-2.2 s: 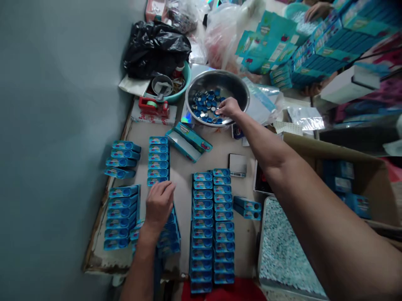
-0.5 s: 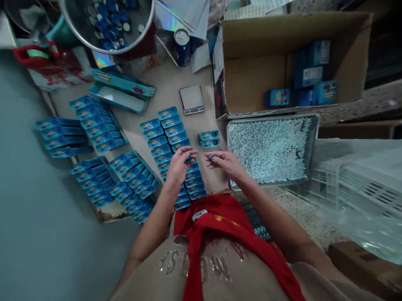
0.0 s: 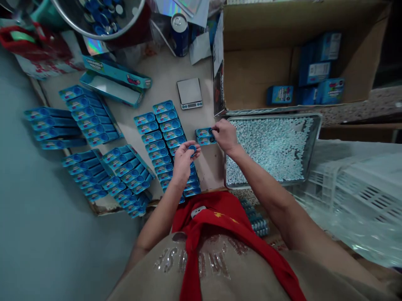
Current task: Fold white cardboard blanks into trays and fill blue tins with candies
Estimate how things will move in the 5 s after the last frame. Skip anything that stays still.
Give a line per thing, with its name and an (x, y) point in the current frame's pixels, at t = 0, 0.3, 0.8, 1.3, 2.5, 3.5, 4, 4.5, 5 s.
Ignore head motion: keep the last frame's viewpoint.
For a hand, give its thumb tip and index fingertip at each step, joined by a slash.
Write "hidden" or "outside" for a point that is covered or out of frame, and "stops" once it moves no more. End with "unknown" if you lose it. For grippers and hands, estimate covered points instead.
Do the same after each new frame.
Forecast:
blue round cap: (192, 149) (192, 143) (203, 149) (215, 138) hidden hidden hidden hidden hidden
pair of blue tins: (205, 136) (205, 136) (205, 136) (205, 136) (205, 140) (169, 133) (117, 92) (104, 99) (100, 94)
teal cardboard tray with white inside: (112, 89) (112, 89) (112, 89) (112, 89) (112, 89) (112, 89) (112, 95) (124, 116) (118, 121)
left hand: (196, 149)/(194, 143) (196, 139)/(192, 139) (204, 147)/(203, 148) (190, 142)/(190, 142) (173, 175)/(175, 169) (111, 207)/(114, 202) (137, 116)/(139, 110) (136, 132)/(138, 132) (120, 143)/(118, 146)
right hand: (214, 130)/(210, 131) (212, 130)/(212, 124) (203, 147)/(201, 146) (215, 140)/(215, 136) (209, 146)/(205, 132) (163, 142)/(168, 116) (111, 99)/(119, 68) (115, 110)/(95, 90) (64, 108)/(46, 90)

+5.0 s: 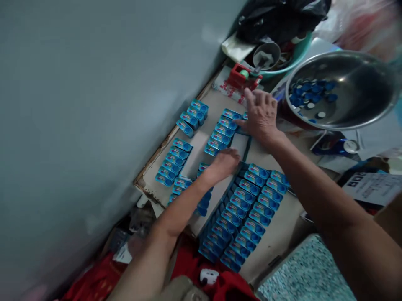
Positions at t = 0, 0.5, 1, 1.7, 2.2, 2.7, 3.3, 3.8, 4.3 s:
pair of blue tins: (187, 124) (187, 124) (188, 123) (246, 135) (246, 134) (250, 132) stops
pair of blue tins: (197, 110) (197, 110) (197, 110) (197, 110) (197, 110) (191, 107) (243, 151) (246, 147) (246, 147)
teal cardboard tray with white inside: (241, 144) (240, 144) (240, 144) (240, 144) (239, 147) (243, 143) (243, 143) (243, 144) (249, 134)
left hand: (231, 160)/(231, 163) (184, 116)/(186, 114) (170, 106)/(175, 110) (209, 138)/(212, 135) (232, 163)/(237, 159) (232, 175)/(240, 169) (232, 182)/(237, 169) (237, 162)/(235, 142) (245, 160)/(242, 149)
right hand: (235, 115)/(240, 99) (187, 133)/(189, 118) (190, 130)/(191, 115) (244, 143)/(247, 126) (244, 143)/(244, 124) (190, 113)/(194, 96) (243, 161)/(240, 143) (237, 156)/(234, 139) (271, 137)/(278, 126)

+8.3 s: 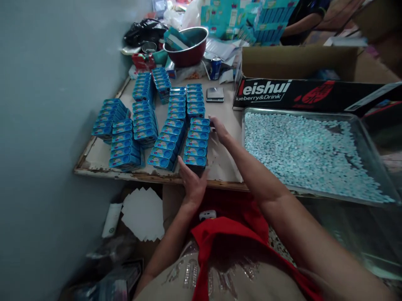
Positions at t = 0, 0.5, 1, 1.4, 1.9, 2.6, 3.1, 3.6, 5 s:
tray of blue tins: (197, 144) (209, 140) (227, 141) (231, 147) stops
tray of blue tins: (166, 145) (166, 145) (166, 145) (167, 149) (180, 154) (204, 147) stops
tray of blue tins: (177, 104) (177, 104) (177, 104) (177, 104) (177, 104) (177, 104) (168, 111) (159, 84) (244, 122)
left hand: (208, 170)/(178, 158) (193, 147)/(183, 136) (218, 118)/(219, 118) (176, 164)/(144, 157) (166, 152)/(158, 146) (187, 129)/(164, 120) (168, 118)/(148, 110) (155, 96)/(137, 82) unknown
right hand: (209, 115)/(205, 123) (228, 143)/(236, 154) (229, 149)/(235, 149) (169, 126)/(175, 128) (186, 147)/(196, 153) (198, 116)/(209, 125) (184, 107)/(169, 87) (167, 68)/(160, 56) (244, 115)/(247, 126)

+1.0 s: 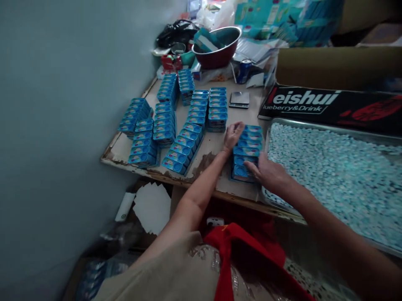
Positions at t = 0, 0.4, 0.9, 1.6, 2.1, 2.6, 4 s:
tray of blue tins: (247, 151) (251, 159) stops
tray of blue tins: (183, 149) (183, 151) (195, 158) (221, 156) stops
tray of blue tins: (198, 108) (198, 108) (198, 108) (198, 108) (189, 110) (185, 84) (270, 136)
left hand: (241, 125)/(242, 125) (189, 167)/(160, 157) (182, 155)/(175, 147) (205, 132)/(184, 120) (189, 120)/(171, 110) (178, 100)/(164, 84) unknown
right hand: (248, 162)/(255, 162) (189, 130)/(193, 132) (202, 153)/(211, 160) (220, 124)/(230, 134) (206, 110)/(194, 88) (195, 71)/(189, 57) (273, 129)/(274, 141)

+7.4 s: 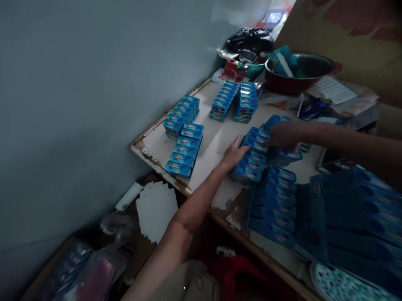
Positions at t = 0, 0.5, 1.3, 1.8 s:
tray of blue tins: (185, 150) (190, 151) (222, 166) (222, 166)
tray of blue tins: (182, 115) (182, 115) (184, 114) (189, 124)

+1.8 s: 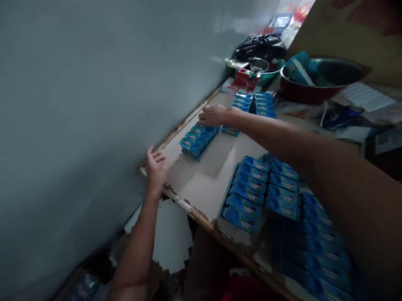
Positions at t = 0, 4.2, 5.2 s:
tray of blue tins: (283, 189) (283, 189) (297, 162)
tray of blue tins: (247, 194) (247, 194) (252, 161)
tray of blue tins: (200, 139) (199, 164) (199, 164)
left hand: (170, 158)/(156, 145) (240, 240)/(217, 218) (280, 185)/(284, 160)
right hand: (196, 123)/(199, 122) outside outside

